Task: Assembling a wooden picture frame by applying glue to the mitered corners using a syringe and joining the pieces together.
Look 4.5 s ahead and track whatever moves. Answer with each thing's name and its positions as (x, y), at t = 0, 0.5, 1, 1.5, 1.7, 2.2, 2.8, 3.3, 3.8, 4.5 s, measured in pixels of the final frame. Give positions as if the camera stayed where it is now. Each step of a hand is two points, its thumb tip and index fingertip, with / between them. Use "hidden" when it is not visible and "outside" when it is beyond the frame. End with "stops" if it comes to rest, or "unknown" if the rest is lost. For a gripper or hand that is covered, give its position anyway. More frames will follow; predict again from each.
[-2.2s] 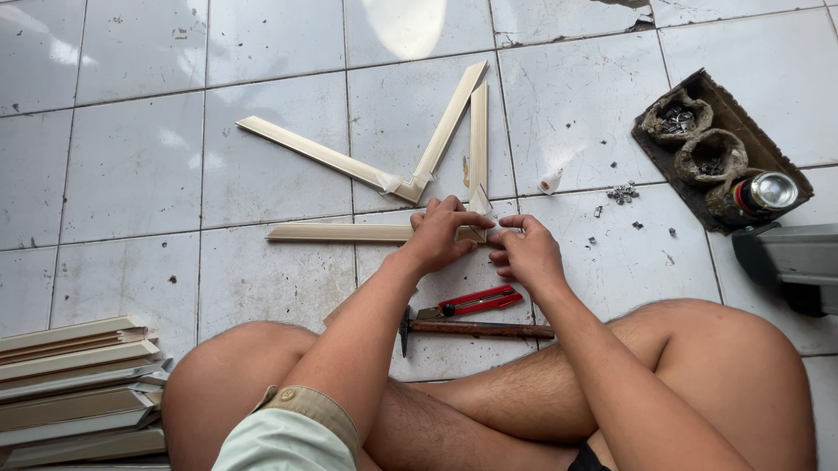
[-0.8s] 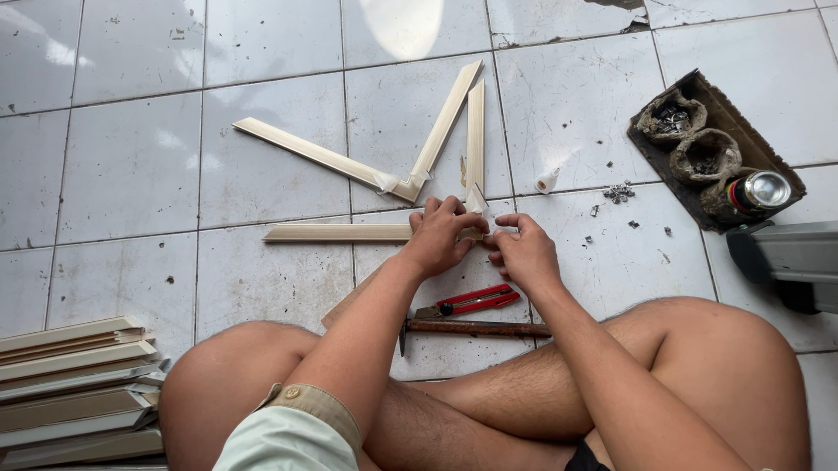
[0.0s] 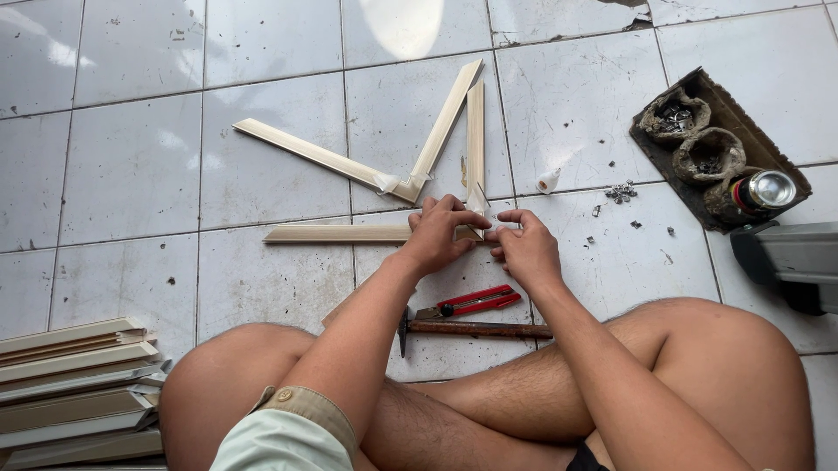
left hand: (473, 242)/(487, 227) (469, 243)/(472, 206) (464, 243)/(466, 206) (464, 243)/(471, 209) (465, 242)/(470, 209) (465, 242)/(475, 214) (464, 243)/(482, 220) stops
right hand: (503, 233)/(501, 223) (500, 227)/(499, 215) (494, 230)/(491, 217) (493, 232)/(483, 223) (493, 234)/(483, 225) (490, 233)/(485, 228) (487, 235)/(488, 235) (491, 233)/(487, 245) (490, 233)/(482, 251) (571, 202)/(576, 186)

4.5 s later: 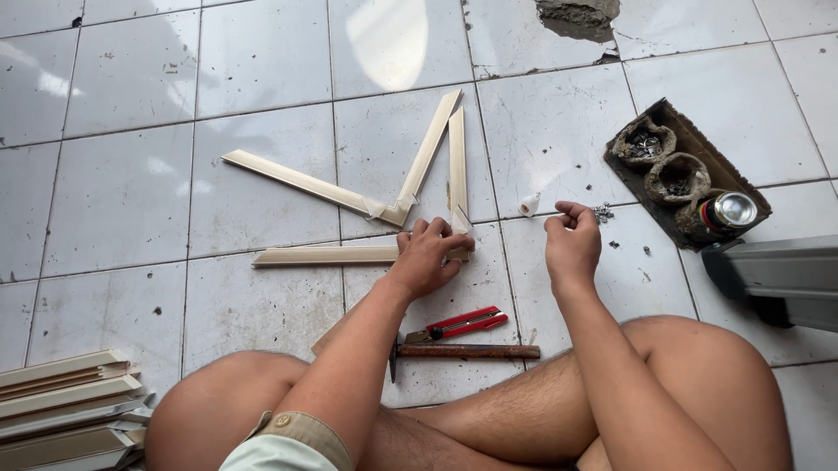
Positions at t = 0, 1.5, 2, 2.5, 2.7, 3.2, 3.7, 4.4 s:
small white glue bottle: (529, 205) (493, 274) (489, 273) (490, 273) (491, 272) (490, 273) (525, 238) (547, 218)
right hand: (554, 225)/(558, 209) (497, 283)/(503, 274) (494, 284)/(500, 277) (494, 282)/(501, 277) (494, 281)/(501, 276) (495, 279)/(502, 277) (521, 247)/(527, 234) (498, 255)/(507, 249)

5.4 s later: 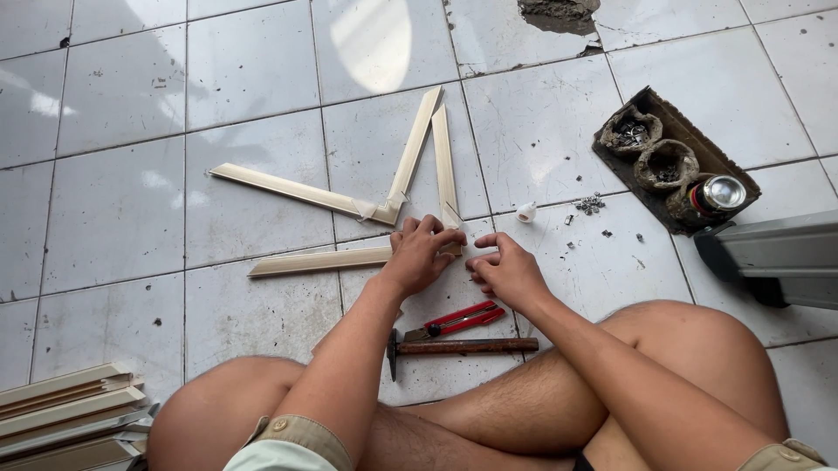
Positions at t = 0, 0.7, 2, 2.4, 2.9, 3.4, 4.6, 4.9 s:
L-shaped cream frame half: (453, 246) (452, 247) (494, 220) (493, 219) (492, 220) (492, 220) (490, 240) (486, 255)
red utility knife: (458, 321) (452, 324) (506, 271) (506, 272) (505, 273) (503, 273) (516, 312) (516, 312)
left hand: (451, 254)/(465, 241) (448, 256)/(460, 237) (458, 236)/(472, 232) (457, 234)/(472, 231) (458, 234)/(473, 231) (457, 232)/(471, 230) (442, 252)/(462, 229) (435, 261)/(452, 222)
right hand: (478, 263)/(478, 248) (459, 320)/(460, 299) (505, 270)/(516, 262) (500, 270)/(510, 265) (500, 271)/(509, 267) (498, 271)/(507, 266) (513, 242)/(506, 234) (501, 245)/(491, 241)

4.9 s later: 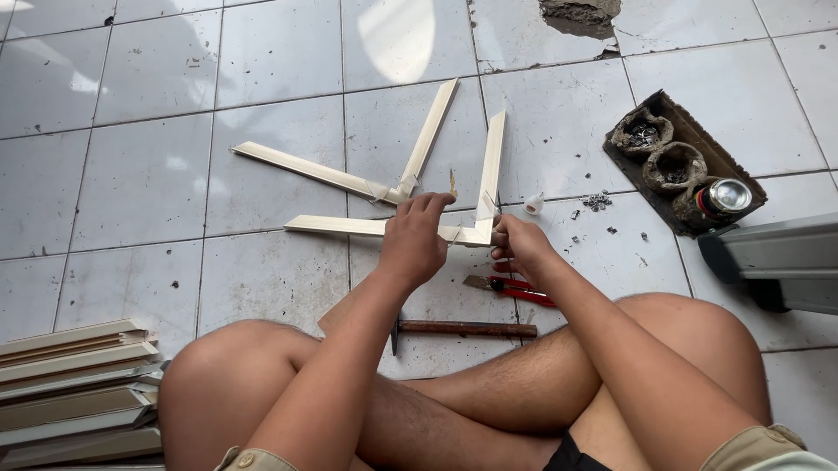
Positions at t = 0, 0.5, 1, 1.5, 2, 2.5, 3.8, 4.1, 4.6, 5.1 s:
L-shaped cream frame half: (482, 235) (462, 263) (453, 275) (458, 263) (460, 232) (459, 222) stops
small white glue bottle: (534, 204) (534, 204) (534, 204) (534, 204) (534, 204) (534, 204) (531, 197) (506, 197) (492, 220) (491, 222)
left hand: (432, 236)/(451, 200) (446, 254)/(411, 257) (434, 266)/(406, 235) (441, 249)/(414, 211) (447, 220)/(426, 177) (448, 206)/(422, 162) (458, 233)/(457, 193) (454, 231)/(459, 195) (453, 235)/(462, 199) (452, 235)/(464, 202)
right hand: (497, 228)/(489, 226) (471, 254)/(467, 256) (463, 279)/(465, 258) (470, 260)/(470, 242) (475, 240)/(473, 218) (473, 229)/(472, 206) (528, 201)/(530, 189) (497, 204)/(495, 202) (486, 234)/(485, 224) (482, 235)/(482, 225)

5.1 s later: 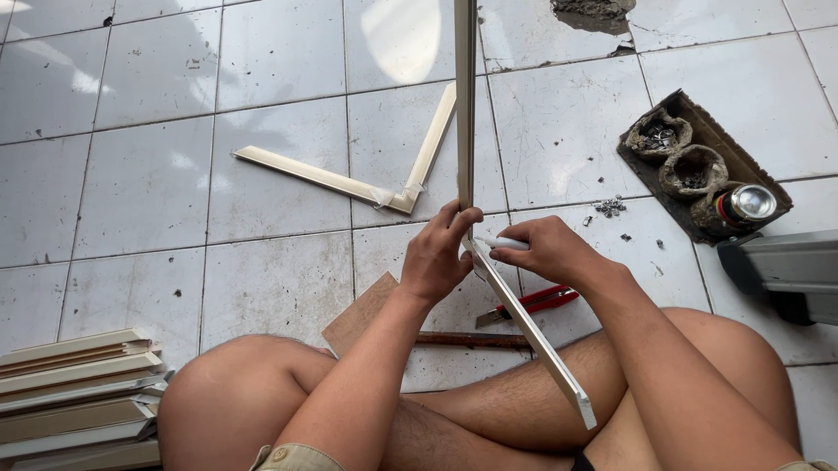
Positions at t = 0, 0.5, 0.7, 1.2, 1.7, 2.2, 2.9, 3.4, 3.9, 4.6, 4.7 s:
L-shaped cream frame half: (469, 242) (469, 243) (470, 243) (469, 244) (470, 245) (469, 245) (467, 244) (467, 243) (453, 230) (476, 240) (478, 241)
small white glue bottle: (507, 243) (505, 243) (505, 243) (505, 243) (504, 242) (504, 243) (526, 222) (549, 207) (552, 208) hidden hidden
left hand: (464, 252)/(478, 219) (464, 253)/(478, 219) (464, 253)/(478, 219) (464, 253)/(478, 219) (463, 254)/(479, 219) (463, 254)/(477, 220) (463, 253)/(476, 218) (463, 253)/(476, 214) (457, 240)/(447, 199) (501, 258)/(470, 200) (503, 259)/(471, 200)
right hand: (497, 256)/(497, 244) (496, 255)/(497, 243) (497, 255)/(497, 244) (496, 254)/(495, 246) (494, 254)/(496, 249) (496, 255)/(495, 249) (518, 226)/(520, 220) (549, 218)/(546, 201) (503, 257)/(511, 220) (528, 202)/(510, 203) (529, 201)/(512, 202)

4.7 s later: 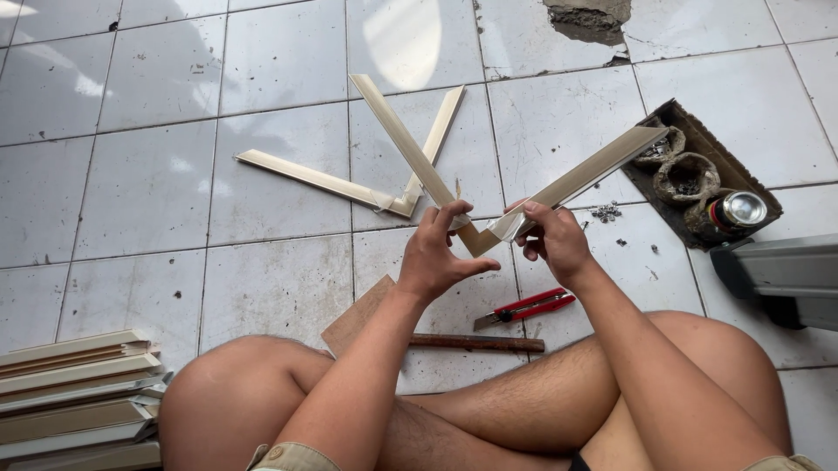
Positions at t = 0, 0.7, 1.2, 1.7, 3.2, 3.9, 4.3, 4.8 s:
L-shaped cream frame half: (477, 245) (480, 245) (478, 242) (474, 242) (461, 226) (477, 247) (485, 232) (502, 239)
left hand: (501, 263)/(470, 204) (506, 261)/(472, 206) (503, 257)/(471, 205) (502, 251)/(467, 204) (439, 197)/(422, 206) (415, 192)/(431, 214) (413, 190)/(430, 210) (427, 227)/(412, 218)
right hand: (528, 206)/(510, 207) (531, 202)/(511, 205) (530, 203)/(510, 205) (526, 205)/(507, 206) (499, 235)/(492, 215) (512, 202)/(508, 220) (517, 197)/(507, 210) (521, 203)/(515, 210)

